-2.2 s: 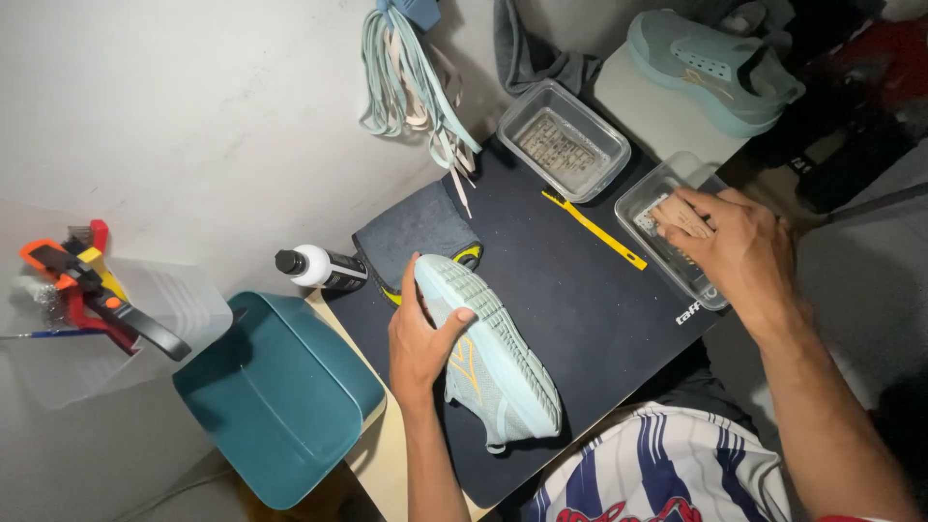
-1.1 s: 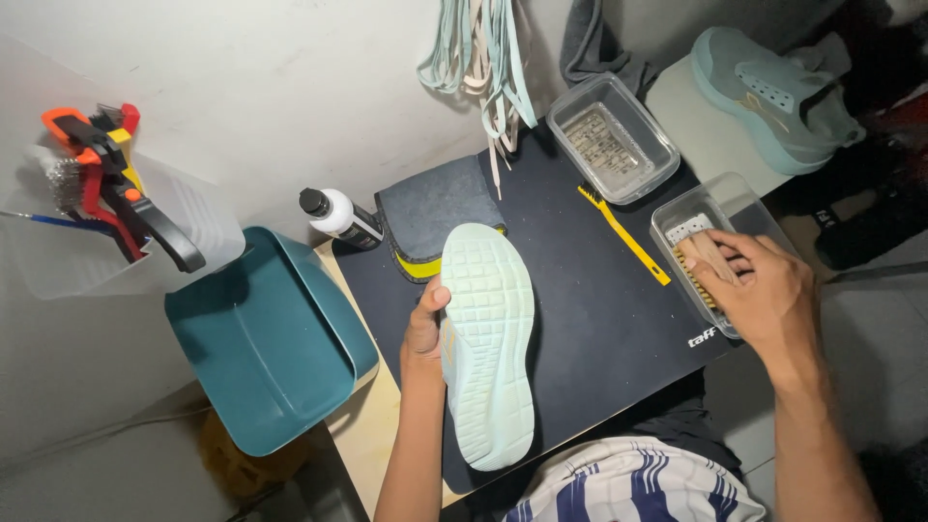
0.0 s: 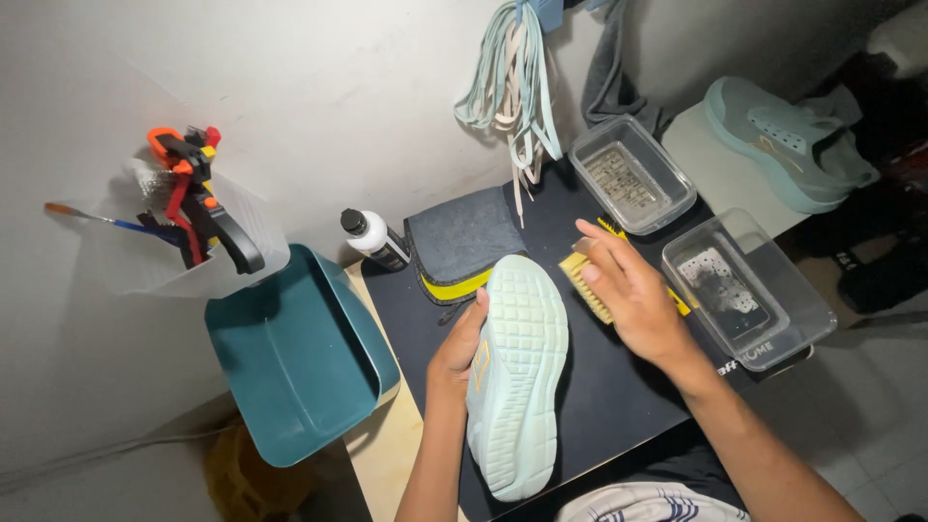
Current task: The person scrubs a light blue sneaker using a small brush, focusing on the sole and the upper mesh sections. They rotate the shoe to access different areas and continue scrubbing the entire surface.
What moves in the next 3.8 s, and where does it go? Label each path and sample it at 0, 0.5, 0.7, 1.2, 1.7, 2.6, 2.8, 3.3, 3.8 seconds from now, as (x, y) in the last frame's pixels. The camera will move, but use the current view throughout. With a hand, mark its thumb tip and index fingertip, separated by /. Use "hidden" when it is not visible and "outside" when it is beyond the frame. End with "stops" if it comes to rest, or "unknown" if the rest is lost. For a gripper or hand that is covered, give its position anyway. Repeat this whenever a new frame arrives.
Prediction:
light blue sneaker: (518, 377) (504, 392) stops
wooden scrub brush with yellow bristles: (592, 283) (522, 354) (526, 287) (550, 257) (754, 264) (736, 299) (718, 279) (519, 316) (515, 319)
left hand: (491, 288)/(522, 280) (503, 300)/(524, 295) (498, 293)/(519, 288) (490, 308)/(513, 320) (480, 304)/(525, 285) (480, 302)/(521, 280) (483, 301)/(526, 282) (492, 292)/(516, 289) (489, 283)/(517, 288)
right hand: (581, 272)/(578, 225) (511, 369)/(499, 358) (511, 304)/(503, 282) (549, 247)/(535, 226) (744, 268)/(771, 228) (721, 297)/(745, 267) (716, 279)/(743, 234) (514, 334)/(493, 306) (516, 340)/(491, 319)

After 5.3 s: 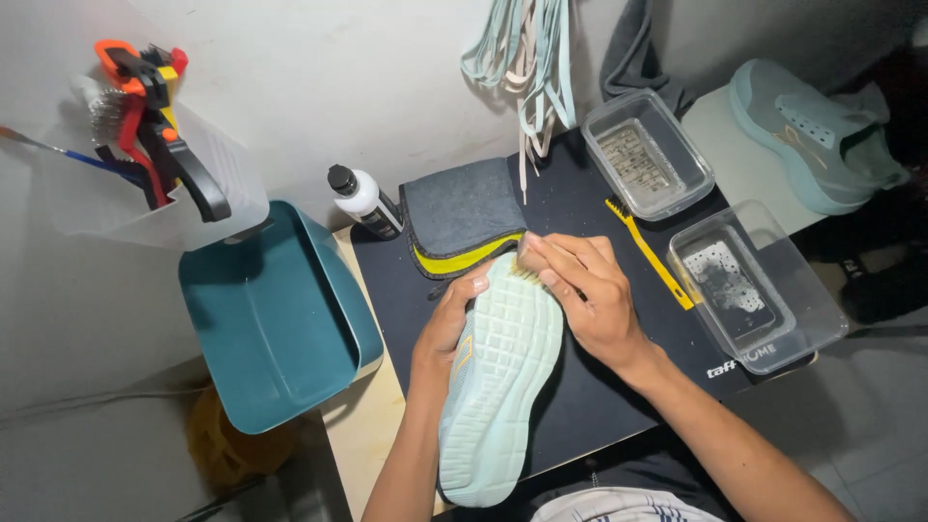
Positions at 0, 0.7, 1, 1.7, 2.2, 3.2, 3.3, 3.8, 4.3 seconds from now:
light blue sneaker: (499, 381) (497, 383) (504, 384) (530, 371) (497, 355) (481, 339) stops
wooden scrub brush with yellow bristles: (536, 261) (532, 326) (545, 255) (553, 239) (505, 288) (487, 460) (498, 369) (473, 422) (463, 472)
left hand: (496, 273)/(522, 243) (497, 279)/(525, 254) (499, 284)/(527, 255) (531, 302)/(537, 255) (481, 276)/(504, 285) (461, 256)/(487, 265) (462, 259)/(491, 266) (461, 255)/(496, 263) (460, 256)/(495, 260)
right hand: (544, 270)/(532, 239) (523, 348)/(504, 316) (543, 266)/(533, 236) (556, 246)/(551, 213) (505, 306)/(490, 276) (478, 461)/(465, 491) (490, 375)/(476, 368) (466, 421)/(455, 436) (465, 472)/(441, 501)

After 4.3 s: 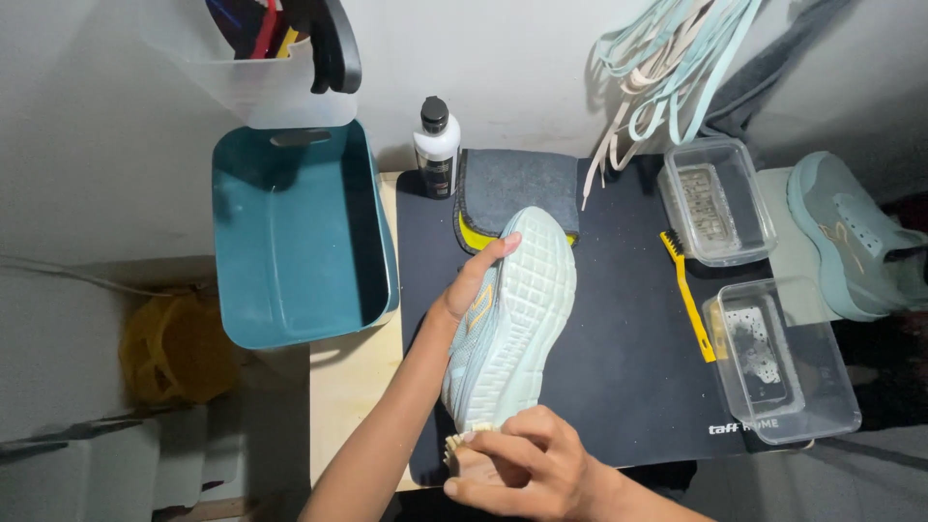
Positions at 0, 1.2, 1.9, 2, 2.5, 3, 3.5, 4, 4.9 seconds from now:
light blue sneaker: (509, 325) (507, 326) (505, 333) (510, 317) (504, 335) (507, 345) (513, 353) (519, 355) (510, 351)
wooden scrub brush with yellow bristles: (478, 455) (525, 414) (540, 293) (512, 366) (556, 293) (573, 265) (572, 244) (585, 232) (576, 259)
left hand: (516, 236)/(544, 252) (506, 231)/(534, 244) (525, 240)/(537, 227) (525, 233)/(554, 234) (517, 233)/(545, 253) (538, 244)/(560, 251) (552, 255)/(575, 239) (543, 262)/(566, 258) (510, 246)/(532, 258)
right hand: (479, 456)/(450, 479) (517, 410)/(501, 410) (523, 303)/(516, 282) (497, 381)/(482, 363) (529, 301)/(532, 283) (551, 269)/(555, 248) (558, 252)/(562, 229) (566, 232)/(572, 206) (550, 270)/(543, 244)

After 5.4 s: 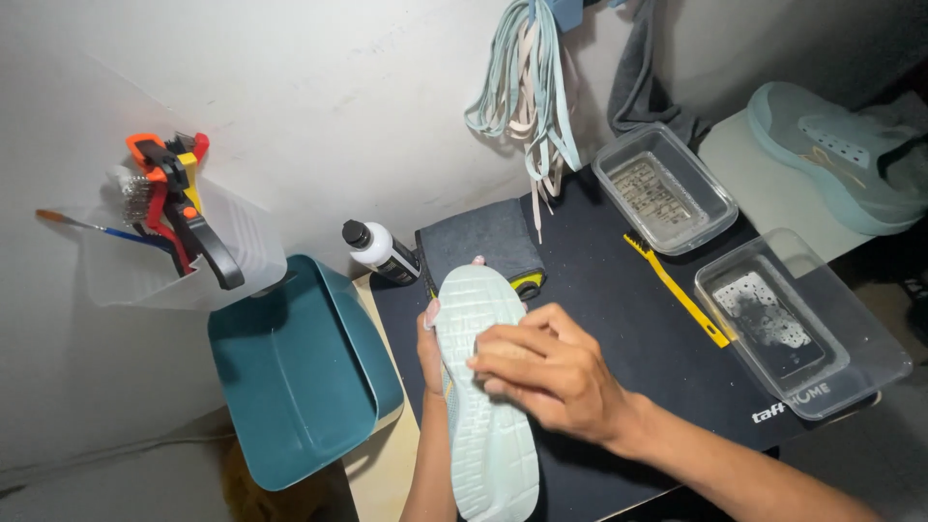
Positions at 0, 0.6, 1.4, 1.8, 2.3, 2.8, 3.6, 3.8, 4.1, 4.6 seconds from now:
light blue sneaker: (486, 399) (478, 376) (492, 374) (495, 363) (496, 386) (504, 397) (492, 413) (489, 389) (502, 423) (486, 423)
wooden scrub brush with yellow bristles: (503, 360) (491, 392) (502, 516) (519, 440) (524, 329) (474, 334) (473, 302) (450, 443) (466, 306) (510, 261)
left hand: (444, 302)/(463, 308) (443, 297)/(449, 315) (429, 299)/(451, 272) (440, 285)/(466, 264) (470, 294)/(478, 257) (461, 305)/(478, 275) (458, 313)/(485, 274) (455, 309)/(482, 271) (469, 295)/(494, 270) (493, 353)/(507, 315)
right hand: (484, 384)/(469, 359) (479, 410)/(461, 406) outside (535, 458)/(495, 457) (504, 342)/(494, 330) (459, 352)/(443, 339) (465, 307)/(453, 290) (441, 454)/(425, 462) (458, 321)/(443, 305) (502, 242)/(500, 213)

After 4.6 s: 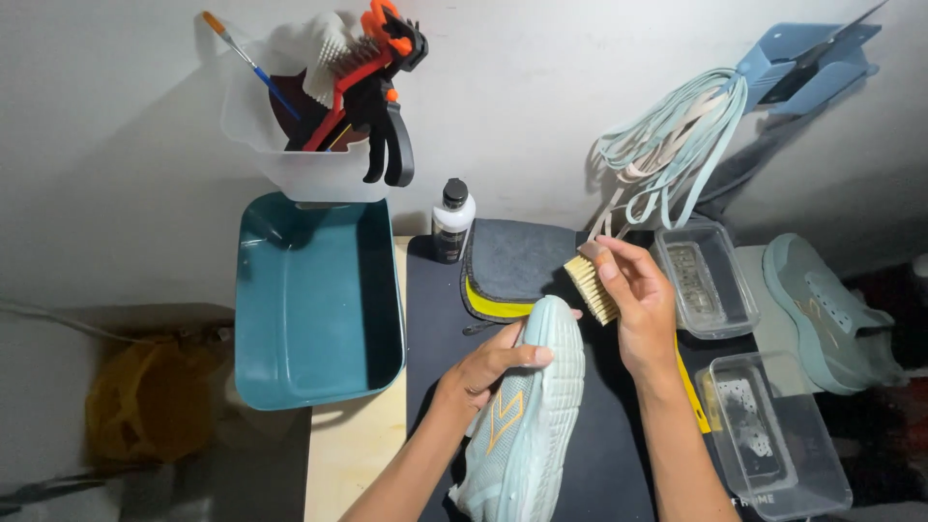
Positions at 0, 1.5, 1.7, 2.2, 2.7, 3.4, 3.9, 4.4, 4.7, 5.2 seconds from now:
light blue sneaker: (523, 418) (516, 394) (527, 390) (531, 383) (529, 380) (512, 369) (509, 364) (514, 361) (526, 368) (546, 397)
wooden scrub brush with yellow bristles: (596, 281) (553, 322) (568, 318) (562, 322) (560, 331) (538, 391) (538, 396) (536, 370) (556, 336) (570, 331)
left hand: (565, 355)/(575, 327) (525, 295)/(524, 265) (527, 285)/(532, 278) (515, 292)/(518, 270) (482, 305)/(500, 265) (466, 298)/(480, 261) (462, 296)/(509, 274) (469, 295)/(509, 278) (476, 291)/(500, 264) (524, 292)/(536, 264)
right hand: (602, 261)/(603, 236) (540, 335)/(548, 317) (551, 330)/(573, 294) (544, 330)/(567, 308) (550, 348)/(569, 317) (529, 413)/(537, 380) (532, 419)/(539, 386) (526, 393)/(537, 357) (539, 353)/(557, 326) (548, 347)/(569, 320)

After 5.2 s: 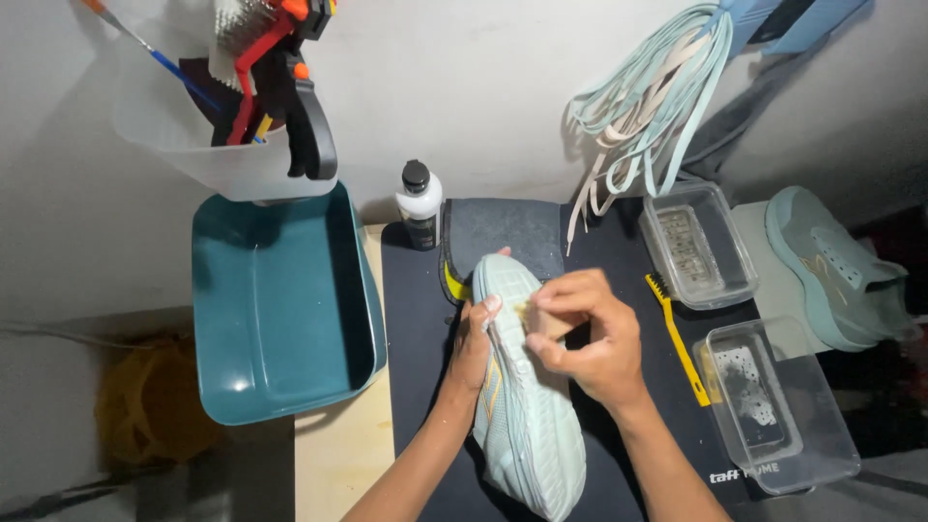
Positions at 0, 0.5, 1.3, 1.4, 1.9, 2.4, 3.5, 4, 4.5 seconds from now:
light blue sneaker: (525, 389) (537, 393) (544, 400) (545, 402) (540, 412) (540, 405) (531, 401) (520, 399) (511, 389)
wooden scrub brush with yellow bristles: (545, 318) (560, 306) (597, 278) (591, 280) (598, 285) (596, 291) (563, 297) (541, 322) (520, 359)
left hand: (492, 280)/(509, 244) (539, 307)/(532, 252) (552, 342)/(555, 282) (563, 337)/(572, 287) (546, 351)/(576, 324) (553, 332)/(565, 278) (533, 308)/(545, 269) (512, 286)/(529, 265) (497, 262)/(511, 249)
right hand: (523, 335)/(543, 306) (539, 320)/(561, 292) (580, 276)/(594, 252) (576, 278)/(587, 252) (595, 270)/(591, 253) (577, 288)/(590, 262) (547, 300)/(563, 268) (520, 335)/(540, 302) (497, 374)/(513, 339)

